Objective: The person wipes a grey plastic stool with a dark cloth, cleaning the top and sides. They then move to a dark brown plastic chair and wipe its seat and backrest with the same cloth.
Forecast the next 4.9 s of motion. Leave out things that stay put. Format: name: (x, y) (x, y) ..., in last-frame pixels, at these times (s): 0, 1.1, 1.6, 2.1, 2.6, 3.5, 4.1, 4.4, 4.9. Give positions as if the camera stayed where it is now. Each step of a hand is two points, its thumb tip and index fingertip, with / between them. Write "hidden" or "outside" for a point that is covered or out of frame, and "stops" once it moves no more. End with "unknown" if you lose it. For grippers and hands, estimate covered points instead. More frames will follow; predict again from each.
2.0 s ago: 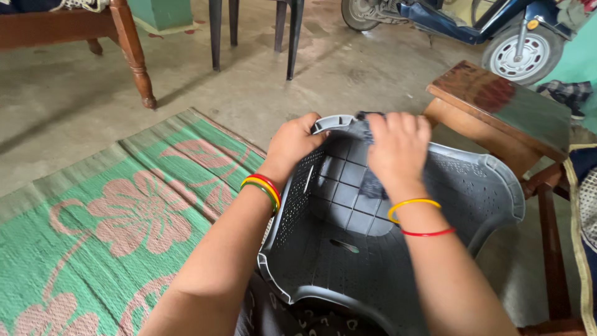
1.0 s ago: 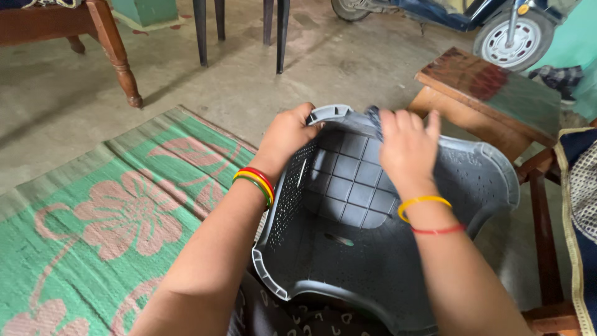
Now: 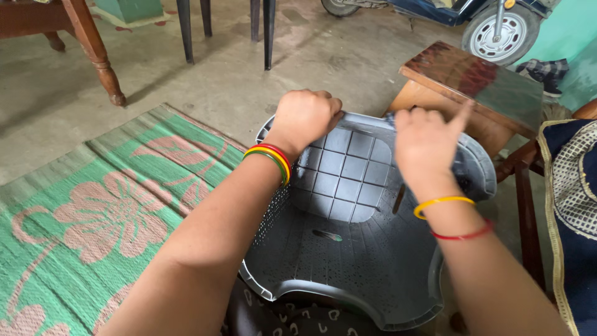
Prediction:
grey plastic stool: (359, 210) (355, 204) (356, 202) (356, 202) (360, 204) (363, 204) (359, 201) (356, 195) (360, 187)
dark patterned cloth: (392, 119) (444, 126) (419, 157) (387, 168) (369, 164) (364, 178) (348, 174) (341, 178) (335, 155)
left hand: (340, 116)/(329, 113) (340, 107)/(328, 105) (340, 107)/(328, 104) (341, 108)/(328, 106) (342, 108)/(328, 104) (342, 105)/(326, 102) (340, 99)/(327, 96) stops
right hand: (412, 128)/(408, 125) (425, 146)/(418, 123) (415, 160)/(414, 130) (398, 163)/(404, 131) (376, 162)/(390, 123) (374, 164)/(366, 134) (351, 165)/(368, 144) (326, 201)/(329, 182) (338, 148)/(340, 139)

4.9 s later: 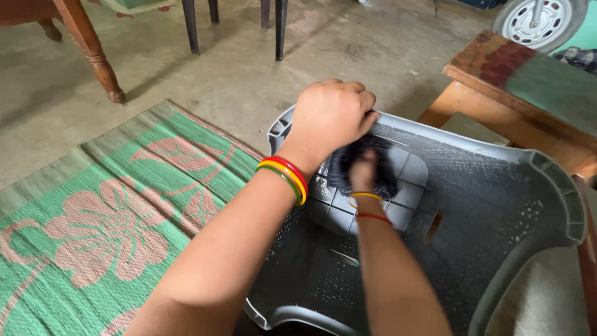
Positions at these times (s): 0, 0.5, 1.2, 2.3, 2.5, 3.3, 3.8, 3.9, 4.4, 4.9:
grey plastic stool: (396, 224) (402, 227) (409, 225) (409, 228) (401, 220) (381, 243) (371, 245) (373, 241) (385, 242) (400, 238)
dark patterned cloth: (356, 166) (352, 233) (413, 218) (317, 241) (318, 210) (300, 262) (307, 247) (335, 237) (353, 240) (399, 253)
left hand: (374, 116)/(359, 109) (373, 111)/(357, 107) (395, 120)/(379, 111) (374, 109)/(357, 102) (355, 105)/(334, 99) (322, 111)/(301, 111) (318, 116)/(298, 114) (316, 115)/(295, 116) (346, 118)/(323, 115) (388, 116)/(370, 105)
right hand: (361, 159)/(362, 148) (370, 235)/(371, 235) (395, 233)/(401, 233) (310, 241)/(318, 234) (328, 184)/(335, 166) (298, 263)/(300, 249) (308, 266)/(305, 245) (335, 257)/(334, 240) (356, 242)/(356, 242) (393, 277)/(394, 271)

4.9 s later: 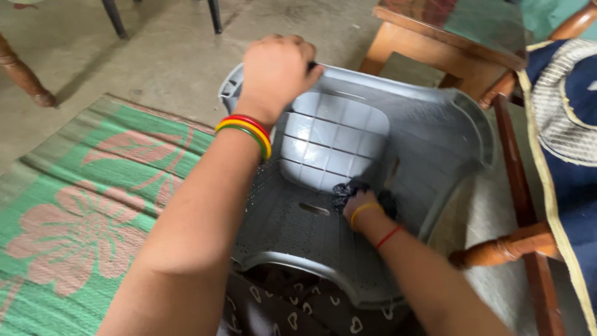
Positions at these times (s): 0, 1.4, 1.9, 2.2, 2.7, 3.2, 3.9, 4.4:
grey plastic stool: (347, 177) (329, 196) (315, 187) (348, 174) (414, 177) (268, 108) (277, 122) (270, 144)
dark patterned cloth: (356, 196) (313, 107) (289, 80) (327, 46) (391, 41) (277, 35) (283, 211) (352, 175)
left hand: (320, 70)/(303, 62) (273, 90)/(283, 75) (236, 44)/(220, 30) (259, 5)/outside outside outside (265, 121)/(263, 63) (237, 107)/(221, 85)
right hand: (354, 217)/(355, 212) (338, 59)/(322, 61) (292, 71)/(298, 71) (317, 27)/(322, 23) outside outside (290, 180)/(285, 186) (342, 122)/(335, 109)

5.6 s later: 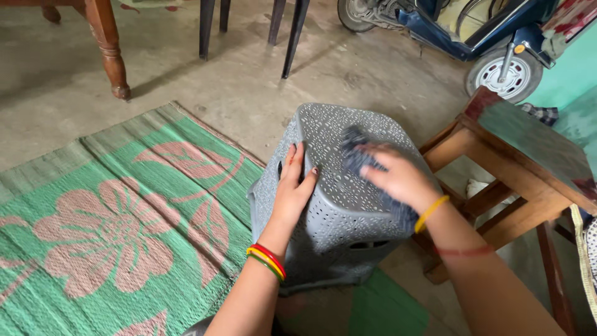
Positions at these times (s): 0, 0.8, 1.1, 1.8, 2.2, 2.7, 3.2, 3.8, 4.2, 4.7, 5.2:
grey plastic stool: (336, 196) (362, 197) (361, 199) (350, 200) (345, 198) (349, 201) (346, 200) (346, 195) (359, 196) (363, 193) (350, 191)
dark patterned cloth: (366, 163) (400, 144) (323, 160) (310, 125) (308, 168) (339, 151) (389, 147) (405, 156) (374, 182) (334, 168) (401, 140)
left hand: (314, 171)/(300, 145) (309, 169)/(299, 144) (304, 170)/(297, 144) (301, 176)/(298, 158) (304, 182)/(302, 163) (299, 182)/(294, 165) (300, 182)/(296, 165) (297, 178)/(294, 162) (295, 176)/(292, 161) stops
right hand: (363, 170)/(361, 149) (387, 158)/(397, 139) (337, 182)/(325, 158) (324, 136)/(305, 122) (333, 195)/(308, 180) (350, 175)/(341, 153) (383, 162)/(384, 144) (394, 164)/(399, 149) (381, 209)/(375, 186) (338, 201)/(331, 176) (389, 156)/(391, 141)

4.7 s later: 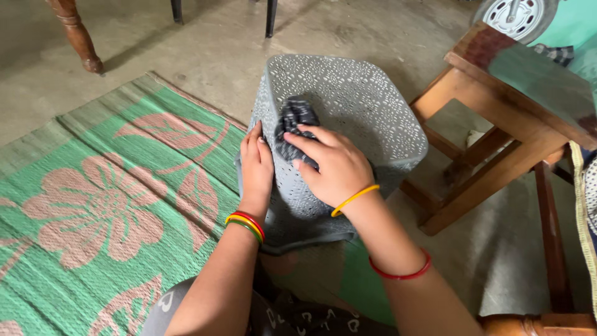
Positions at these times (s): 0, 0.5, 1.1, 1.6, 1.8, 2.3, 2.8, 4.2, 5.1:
grey plastic stool: (326, 154) (312, 152) (306, 153) (323, 157) (324, 155) (322, 147) (316, 151) (308, 156) (311, 154)
dark patterned cloth: (297, 129) (375, 97) (379, 137) (284, 114) (286, 138) (325, 185) (283, 164) (345, 142) (329, 139)
left hand: (262, 140)/(259, 123) (261, 137)/(260, 121) (261, 141)/(257, 123) (259, 144)/(255, 128) (266, 139)/(260, 126) (275, 131)/(261, 117) (224, 122)/(234, 120) (301, 145)/(280, 127) (295, 152)/(275, 117)
right hand: (303, 164)/(295, 138) (363, 116)/(366, 99) (372, 133)/(371, 114) (262, 133)/(252, 115) (298, 188)/(278, 168) (304, 198)/(294, 186) (264, 193)/(257, 170) (322, 186)/(324, 129) (302, 133)/(312, 93)

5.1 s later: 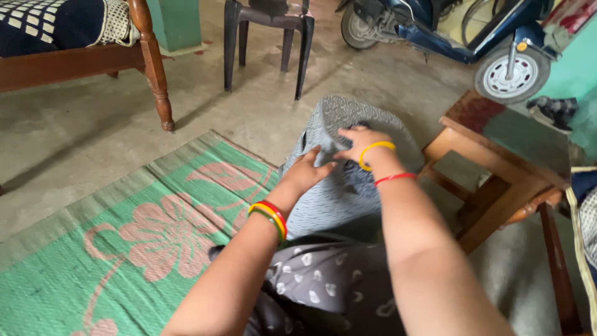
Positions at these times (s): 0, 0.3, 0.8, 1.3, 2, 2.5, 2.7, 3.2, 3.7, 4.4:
grey plastic stool: (345, 168) (357, 161) (345, 163) (346, 164) (346, 157) (349, 155) (349, 154) (347, 156) (345, 159) (348, 155)
dark patterned cloth: (357, 159) (343, 160) (367, 150) (371, 146) (331, 120) (349, 112) (350, 141) (347, 131) (383, 136) (405, 129)
left hand: (333, 168)/(316, 146) (337, 152)/(318, 135) (330, 130)/(321, 117) (333, 137)/(326, 124) (328, 129)/(324, 119) (326, 126)/(324, 117) (325, 125)/(323, 116) (323, 125)/(321, 116) (322, 126)/(319, 116) (334, 103)/(312, 90)
right hand: (337, 156)/(341, 127) (338, 140)/(334, 131) (368, 154)/(359, 137) (359, 139)/(357, 129) (337, 141)/(331, 127) (344, 129)/(337, 117) (352, 150)/(342, 138) (335, 137)/(327, 126) (376, 134)/(371, 123) (402, 122)/(411, 105)

